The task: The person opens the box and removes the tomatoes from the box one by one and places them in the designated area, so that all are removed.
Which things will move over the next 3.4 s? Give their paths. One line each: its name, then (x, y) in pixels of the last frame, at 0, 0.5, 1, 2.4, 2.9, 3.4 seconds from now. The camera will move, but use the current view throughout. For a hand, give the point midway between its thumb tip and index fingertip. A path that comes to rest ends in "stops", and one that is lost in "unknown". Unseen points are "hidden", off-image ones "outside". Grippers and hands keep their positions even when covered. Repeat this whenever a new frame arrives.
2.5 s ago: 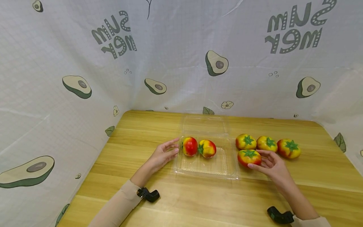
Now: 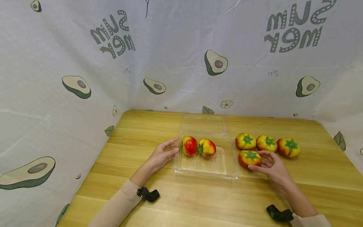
right hand: (261, 161) (262, 161) (264, 161) (264, 153) (255, 151) (243, 149)

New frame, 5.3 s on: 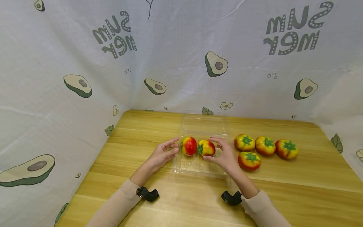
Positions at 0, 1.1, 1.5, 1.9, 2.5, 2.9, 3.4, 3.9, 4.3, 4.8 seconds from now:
red and yellow tomato: (206, 149) (207, 149) (207, 149) (207, 149) (207, 149) (207, 147) (208, 146) (208, 147) (209, 147) (215, 149)
right hand: (213, 149) (212, 150) (212, 150) (212, 150) (213, 150) (213, 149) (215, 147) (215, 147) (216, 148) (222, 150)

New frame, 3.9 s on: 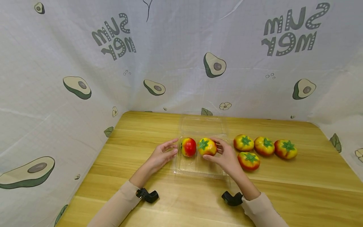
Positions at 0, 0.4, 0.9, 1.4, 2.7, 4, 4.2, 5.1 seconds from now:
red and yellow tomato: (208, 147) (208, 148) (214, 149) (221, 149) (251, 149) (271, 154) (274, 156) (275, 162)
right hand: (214, 148) (215, 148) (221, 150) (229, 150) (262, 150) (282, 153) (285, 155) (284, 161)

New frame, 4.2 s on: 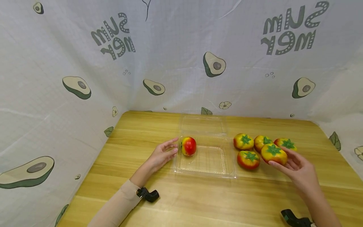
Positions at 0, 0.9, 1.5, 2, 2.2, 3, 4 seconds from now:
red and yellow tomato: (274, 155) (275, 160) (273, 161) (272, 162) (272, 162) (272, 163) (272, 165)
right hand: (285, 154) (283, 160) (281, 161) (280, 161) (280, 161) (280, 163) (280, 164)

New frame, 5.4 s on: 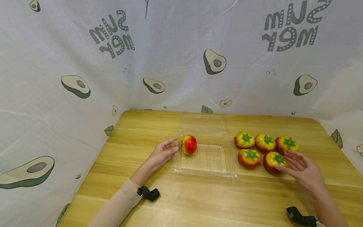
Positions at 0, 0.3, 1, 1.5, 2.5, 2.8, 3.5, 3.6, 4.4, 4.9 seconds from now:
right hand: (291, 160) (291, 156) (284, 151) (271, 151) (241, 144) (231, 142) (217, 141) (215, 141) (201, 141) (196, 141)

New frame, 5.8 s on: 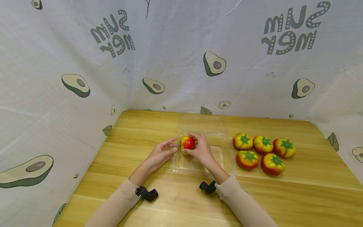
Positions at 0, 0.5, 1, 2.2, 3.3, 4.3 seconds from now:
red and yellow tomato: (188, 144) (188, 145) (190, 146) (192, 148) (194, 148) (196, 146)
right hand: (192, 143) (192, 144) (194, 146) (197, 148) (199, 147) (202, 145)

